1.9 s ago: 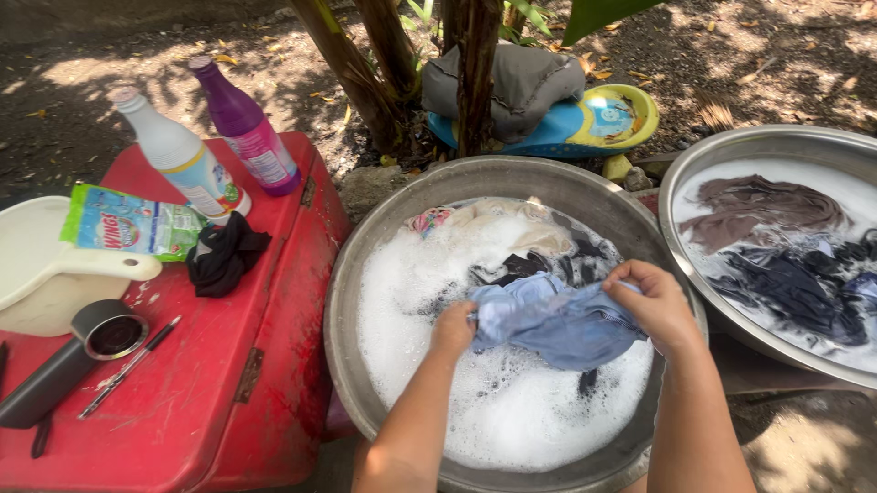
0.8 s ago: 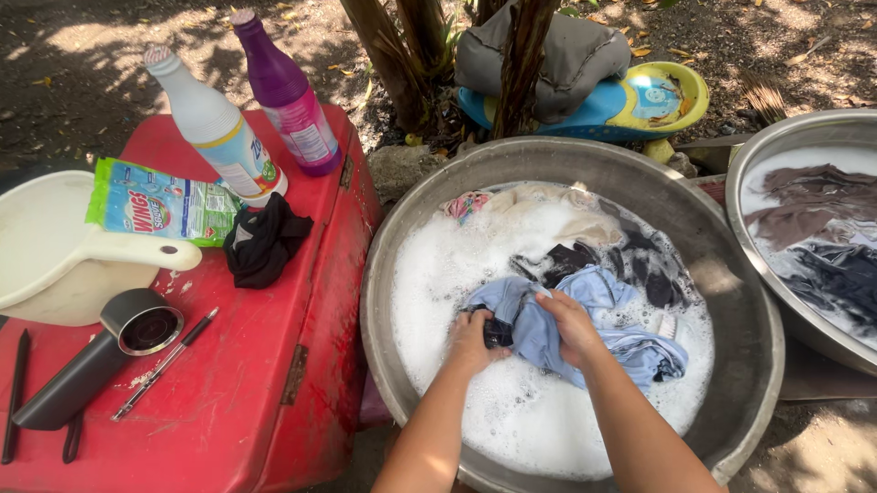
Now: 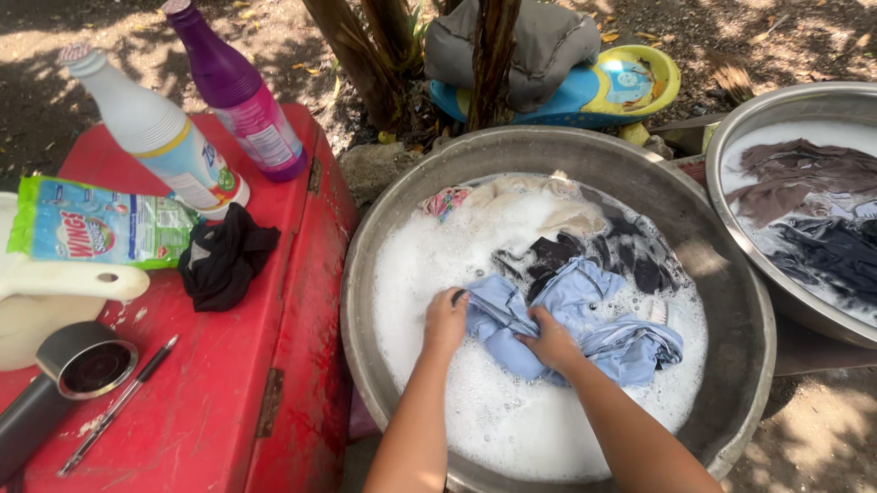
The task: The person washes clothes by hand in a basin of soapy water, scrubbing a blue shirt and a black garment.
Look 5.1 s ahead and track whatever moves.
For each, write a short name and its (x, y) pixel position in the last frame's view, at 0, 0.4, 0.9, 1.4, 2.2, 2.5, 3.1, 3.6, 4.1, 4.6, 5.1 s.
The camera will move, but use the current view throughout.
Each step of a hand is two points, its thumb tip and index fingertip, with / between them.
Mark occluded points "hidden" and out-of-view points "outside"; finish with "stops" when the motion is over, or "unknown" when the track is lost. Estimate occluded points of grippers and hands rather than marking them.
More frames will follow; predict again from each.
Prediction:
light blue garment with dark trim: (569, 322) (559, 321) (572, 324) (564, 322) (560, 323) (560, 326) (553, 328) (554, 331) (558, 334) stops
left hand: (466, 295)/(459, 293) (460, 299)/(453, 296) (451, 318)/(460, 295) (434, 285)/(442, 291) (470, 296)/(436, 297) (442, 279)/(459, 282) (437, 277)/(458, 279) (449, 283)/(463, 282) (455, 302)/(474, 306) (442, 293)/(449, 308) (453, 296)/(471, 299)
right hand: (516, 338)/(530, 315) (531, 328)/(529, 311) (498, 327)/(489, 299) (494, 321)/(496, 309) (482, 308)/(498, 276) (486, 318)/(479, 311) (488, 277)/(495, 275) (499, 302)/(495, 284) (486, 289)/(502, 284) (476, 283)/(481, 281) (465, 276)/(474, 285)

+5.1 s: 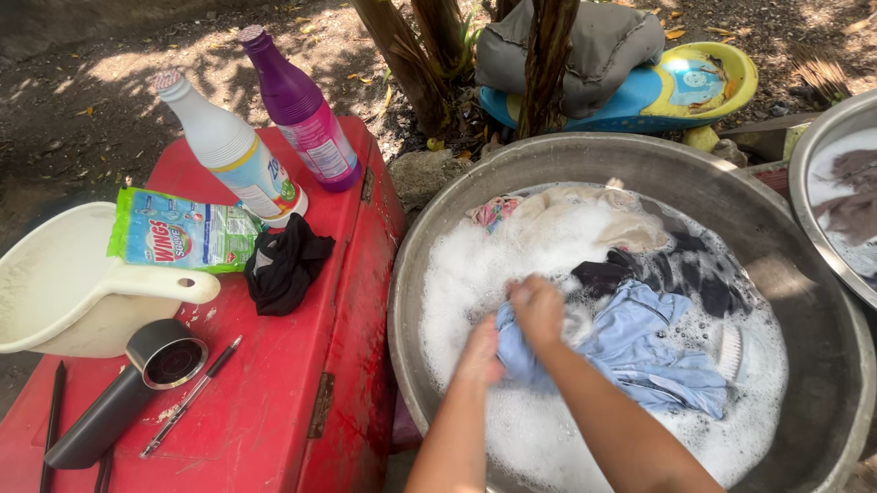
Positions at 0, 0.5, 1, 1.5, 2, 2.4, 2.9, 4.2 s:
light blue garment with dark trim: (617, 349) (615, 350) (615, 350) (608, 362) (605, 300) (597, 275) (610, 362) (625, 314)
left hand: (499, 305)/(518, 308) (500, 309)/(520, 313) (496, 306)/(521, 308) (523, 309)/(517, 294) (560, 269)/(532, 232) (472, 234)/(477, 227) (515, 292)/(544, 295) (544, 347)/(526, 307)
right hand: (512, 285)/(521, 295) (509, 303)/(505, 306) (514, 280)/(521, 285) (550, 340)/(558, 285) (551, 201)/(548, 208) (705, 108)/(680, 111) (525, 325)/(523, 315) (678, 216)/(665, 206)

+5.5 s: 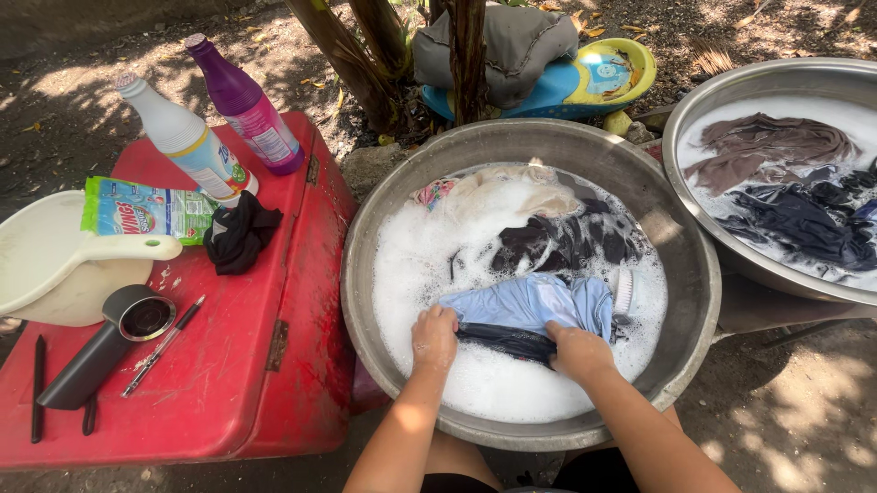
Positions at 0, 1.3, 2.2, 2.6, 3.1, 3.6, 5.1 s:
light blue garment with dark trim: (528, 310) (504, 257) (502, 258) stops
pale blue-white scrub brush: (622, 290) (600, 275) (518, 274) (509, 293) (510, 299) (533, 321) (522, 274)
left hand: (446, 327)/(452, 323) (436, 312)/(434, 294) (438, 291)/(435, 294) (417, 290)/(416, 291) (426, 283)/(418, 291) (430, 287)/(427, 292) (415, 284)/(422, 289)
right hand: (554, 357)/(553, 334) (578, 290)/(599, 266) (527, 289)/(544, 271) (508, 314)/(516, 303) (495, 322)/(512, 317) (526, 309)/(548, 312) (512, 290)/(523, 292)

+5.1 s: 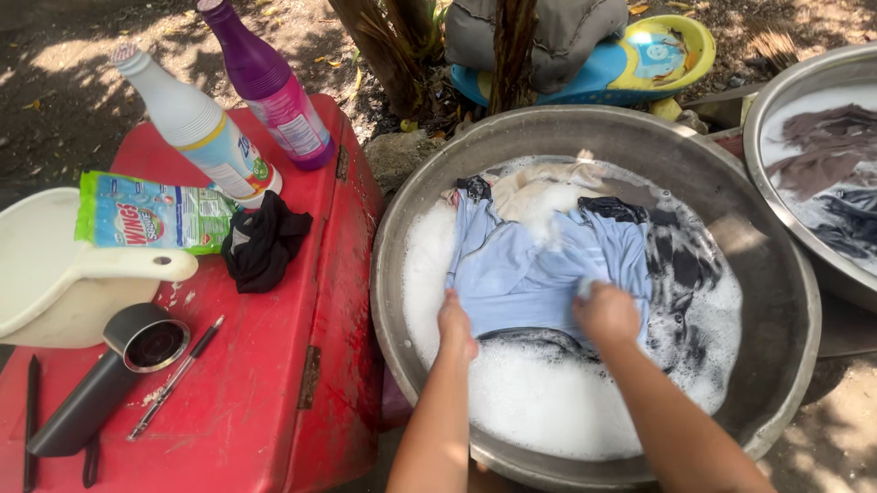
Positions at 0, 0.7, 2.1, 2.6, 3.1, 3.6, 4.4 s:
light blue garment with dark trim: (545, 271) (544, 282) (534, 277) (543, 274) (555, 276) (570, 295) (570, 279)
pale blue-white scrub brush: (589, 292) (504, 325) (585, 289) (589, 363) (570, 363) (663, 277) (500, 295)
left hand: (449, 294)/(454, 298) (446, 301)/(456, 299) (434, 300)/(437, 298) (462, 332)/(467, 310) (485, 317)/(480, 309) (481, 286)/(480, 298) (456, 296)/(458, 299)
right hand: (563, 304)/(576, 306) (498, 324)/(514, 319) (574, 302)/(583, 296) (590, 365)/(571, 313) (567, 357)/(554, 310) (651, 270)/(642, 261) (509, 303)/(515, 275)

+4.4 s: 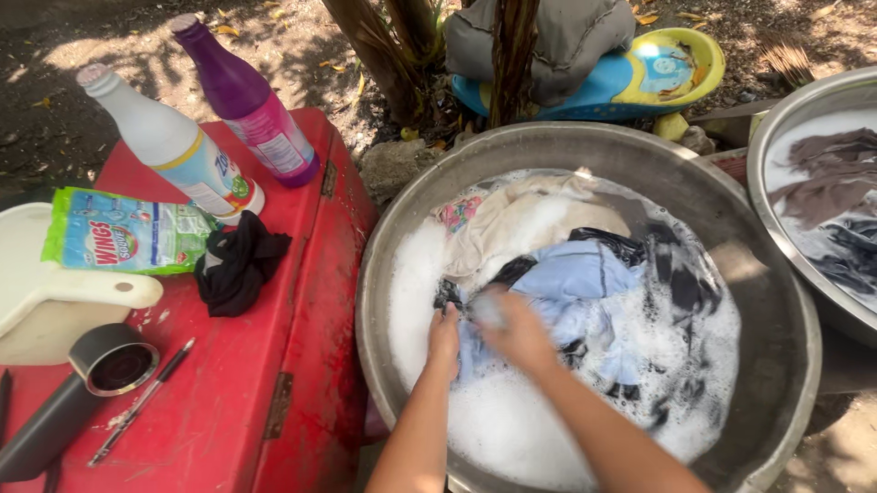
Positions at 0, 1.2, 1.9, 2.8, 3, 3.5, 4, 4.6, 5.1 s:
light blue garment with dark trim: (562, 294) (529, 280) (544, 282) (548, 282) (531, 281) (537, 275) (538, 293) (554, 301) (542, 291)
pale blue-white scrub brush: (486, 310) (523, 266) (513, 279) (671, 293) stops
left hand: (443, 308)/(446, 310) (418, 307)/(421, 308) (416, 308)/(423, 306) (493, 240)/(502, 222) (436, 210)/(447, 198) (520, 312)/(510, 292) (484, 326)/(487, 320) (497, 295)/(511, 306) (427, 274)/(438, 266)
right hand: (492, 321)/(500, 292) (511, 279)/(512, 252) (516, 287)/(506, 268) (547, 320)/(546, 301) (607, 275)/(598, 273) (562, 305)/(567, 277) (573, 327)/(574, 309) (486, 292)/(493, 299) (500, 258)/(513, 249)

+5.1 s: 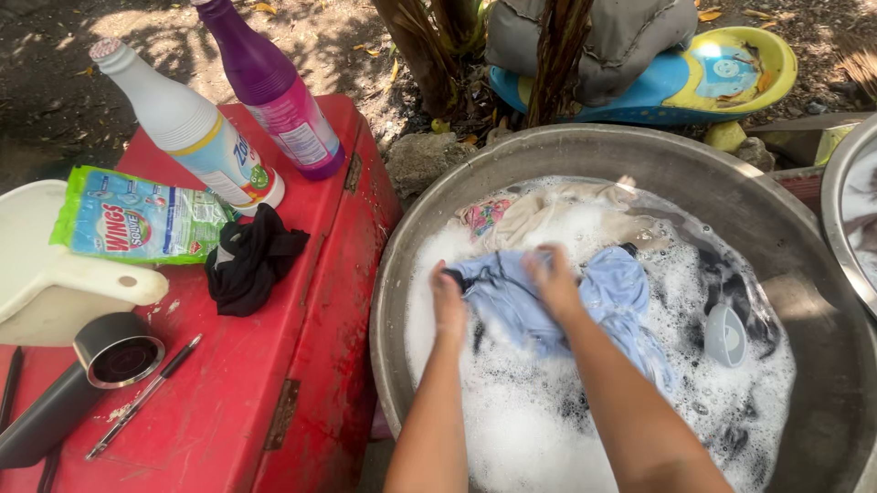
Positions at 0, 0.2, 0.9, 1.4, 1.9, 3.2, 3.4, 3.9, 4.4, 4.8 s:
light blue garment with dark trim: (569, 304) (591, 327) (584, 327) (591, 333) (570, 340) (582, 353) (595, 357) (559, 332) (586, 358) (553, 319)
left hand: (446, 276)/(459, 268) (481, 300)/(480, 293) (494, 308)/(505, 313) (489, 309)/(507, 314) (500, 316)/(500, 303) (495, 307)/(514, 307) (511, 307)/(536, 317) (467, 288)/(488, 282) (489, 314)/(512, 308) (503, 310)/(534, 310)
right hand: (526, 265)/(540, 256) (521, 324)/(529, 298) (503, 305)/(514, 296) (497, 300)/(504, 306) (558, 314)/(561, 322) (473, 347)/(480, 344) (535, 273)/(543, 286) (565, 318)/(572, 296) (485, 333)/(494, 343) (577, 331)/(594, 307)

